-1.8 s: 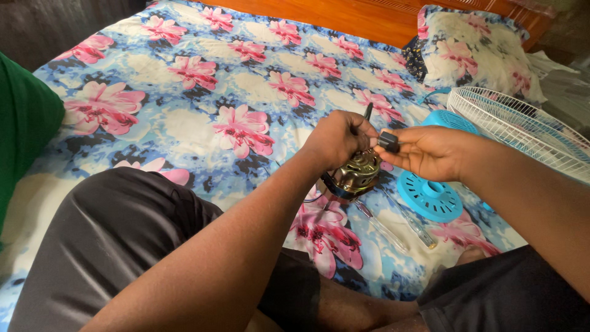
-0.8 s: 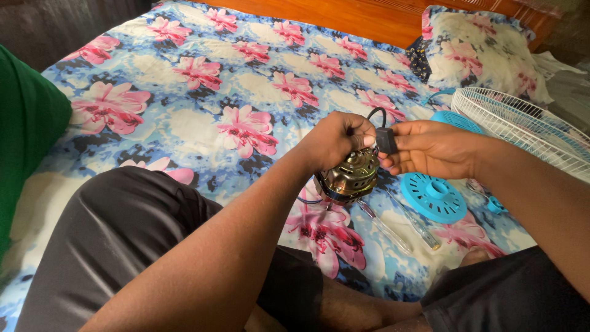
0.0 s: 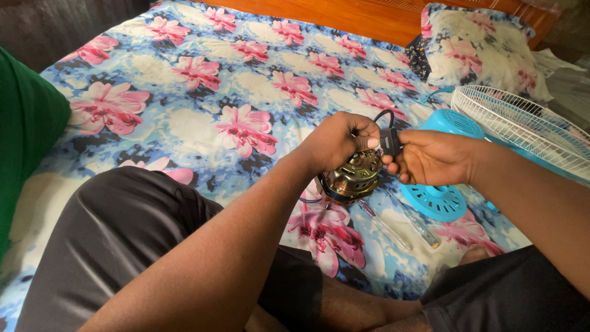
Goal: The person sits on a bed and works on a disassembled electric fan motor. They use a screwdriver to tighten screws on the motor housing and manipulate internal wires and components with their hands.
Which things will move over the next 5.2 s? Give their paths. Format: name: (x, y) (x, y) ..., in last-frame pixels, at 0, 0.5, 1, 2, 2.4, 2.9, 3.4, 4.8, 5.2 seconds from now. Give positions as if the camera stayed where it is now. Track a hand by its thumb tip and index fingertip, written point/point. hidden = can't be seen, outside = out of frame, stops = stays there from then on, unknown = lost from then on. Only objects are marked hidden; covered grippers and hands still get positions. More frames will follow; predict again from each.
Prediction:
black box capacitor: (390, 141) (390, 145) (388, 146) (392, 152) (394, 156) (400, 160) (388, 152) (380, 151) (381, 154)
left hand: (376, 146)/(375, 143) (377, 145)/(376, 142) (376, 146)/(377, 141) (380, 150)/(383, 145) (379, 154)/(383, 149) (385, 156)/(388, 152) (375, 147)/(376, 141) (369, 142)/(370, 134) (370, 144)/(370, 136)
right hand: (389, 137)/(370, 148) (392, 137)/(382, 149) (396, 140)/(379, 148) (391, 151)/(383, 160) (392, 152)/(384, 160) (398, 163)/(391, 169) (391, 146)/(387, 161) (390, 138)/(390, 149) (413, 129)/(410, 133)

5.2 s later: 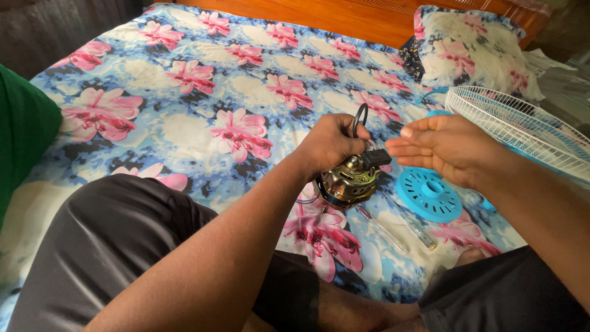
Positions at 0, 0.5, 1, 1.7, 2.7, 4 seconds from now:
brass-colored fan motor: (348, 180) (351, 183) (350, 182) (357, 191) (358, 191) (343, 180)
black box capacitor: (376, 158) (382, 162) (380, 160) (380, 157) (381, 158) (348, 138)
left hand: (365, 148)/(365, 140) (370, 153)/(368, 143) (367, 150)/(365, 143) (382, 175)/(367, 116) (382, 174)/(384, 131) (370, 147)/(362, 128)
right hand: (407, 132)/(404, 137) (390, 143)/(387, 143) (381, 147)/(377, 152) (385, 147)/(380, 148) (393, 146)/(388, 149) (373, 145)/(367, 146)

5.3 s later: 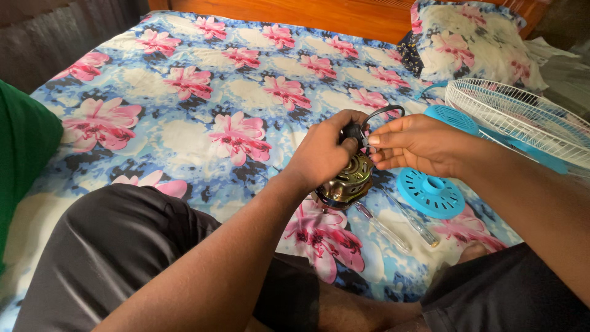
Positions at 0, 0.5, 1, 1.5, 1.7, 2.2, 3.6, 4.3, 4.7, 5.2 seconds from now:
brass-colored fan motor: (345, 179) (343, 177) (345, 175) (325, 172) (337, 174) stops
black box capacitor: (351, 133) (346, 132) (343, 124) (320, 123) (335, 125) (332, 126) (334, 128) (336, 128) (341, 126) (342, 125)
left hand: (352, 142)/(364, 120) (360, 142)/(347, 124) (344, 133)/(337, 115) (332, 125)/(326, 119) (347, 129)/(342, 123) (343, 129)/(340, 125) (344, 131)/(344, 128) (350, 129)/(346, 124) (357, 133)/(345, 126) (358, 133)/(347, 126)
right hand: (376, 139)/(371, 144) (380, 134)/(378, 136) (376, 131)/(373, 131) (370, 126)/(366, 125) (368, 122)/(364, 122) (369, 124)/(364, 123) (364, 128)/(361, 127) (358, 128)/(353, 124) (368, 125)/(367, 130) (364, 132)/(363, 134)

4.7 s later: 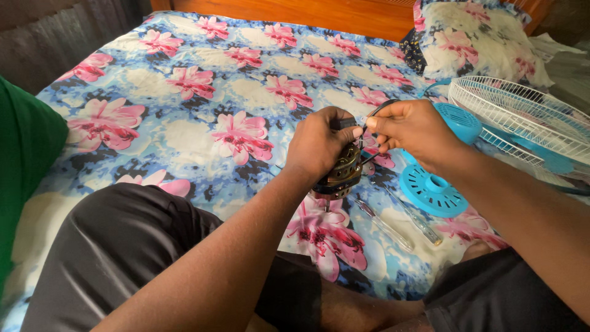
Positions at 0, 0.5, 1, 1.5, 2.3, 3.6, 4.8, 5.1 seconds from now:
right hand: (371, 123)/(370, 127) (367, 130)/(366, 132) (366, 132)/(364, 134) (374, 121)/(371, 126) (366, 129)/(363, 126) (360, 130)/(361, 128) (365, 128)/(373, 118) (366, 128)/(372, 118)

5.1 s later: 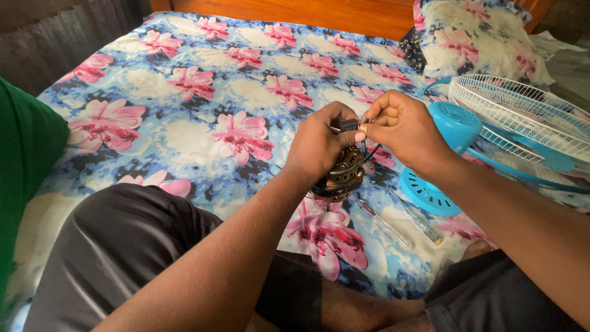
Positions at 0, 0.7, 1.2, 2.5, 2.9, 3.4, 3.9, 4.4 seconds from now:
brass-colored fan motor: (341, 174) (345, 175) (353, 179) (362, 190) (364, 194) (365, 194) (350, 187) (346, 185)
black box capacitor: (348, 124) (360, 136) (371, 160) (385, 180) (385, 182) (386, 182) (372, 168) (369, 167)
left hand: (364, 138)/(352, 125) (335, 115)/(345, 125) (346, 112)/(352, 131) (358, 120)/(364, 144) (362, 124)/(369, 147) (362, 123)/(366, 146) (370, 144)/(368, 147) (365, 148)/(364, 152)
right hand: (364, 130)/(370, 120) (377, 131)/(372, 113) (381, 152)/(368, 140) (384, 167)/(383, 159) (384, 174)/(382, 164) (382, 171)/(381, 161) (374, 159)/(379, 120) (373, 153)/(376, 126)

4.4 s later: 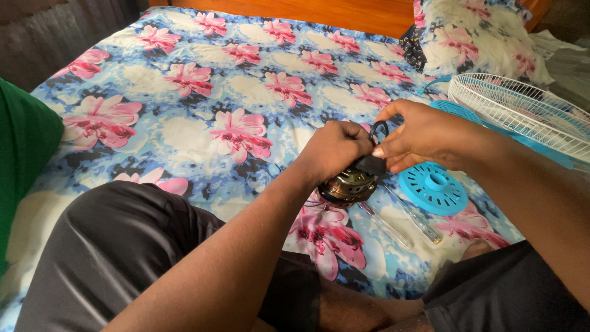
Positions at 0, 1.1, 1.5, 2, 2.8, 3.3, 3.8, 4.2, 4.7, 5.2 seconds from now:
brass-colored fan motor: (348, 184) (360, 186) (364, 192) (362, 192) (340, 173) (338, 175) (334, 175) stops
black box capacitor: (372, 165) (383, 166) (386, 172) (384, 175) (363, 152) (363, 151) (356, 149) (353, 152) (353, 152) (357, 157)
clear screwdriver with brass cap: (421, 223) (421, 223) (421, 223) (421, 223) (421, 223) (421, 223) (424, 236) (404, 93) (398, 101) (386, 91)
left hand: (368, 146)/(366, 150) (348, 124)/(355, 137) (358, 129)/(363, 139) (376, 144)/(365, 147) (349, 145)/(357, 148) (349, 145)/(355, 149) (340, 146)/(353, 139) (337, 149)/(349, 140) (336, 149)/(347, 140) (342, 150)/(352, 141)
right hand: (376, 150)/(379, 123) (385, 154)/(372, 133) (382, 157)/(375, 140) (382, 157)/(376, 144) (363, 140)/(358, 129) (358, 140)/(345, 123) (412, 237)/(420, 227) (421, 96)/(415, 90) (417, 97)/(404, 96) (407, 86)/(388, 83)

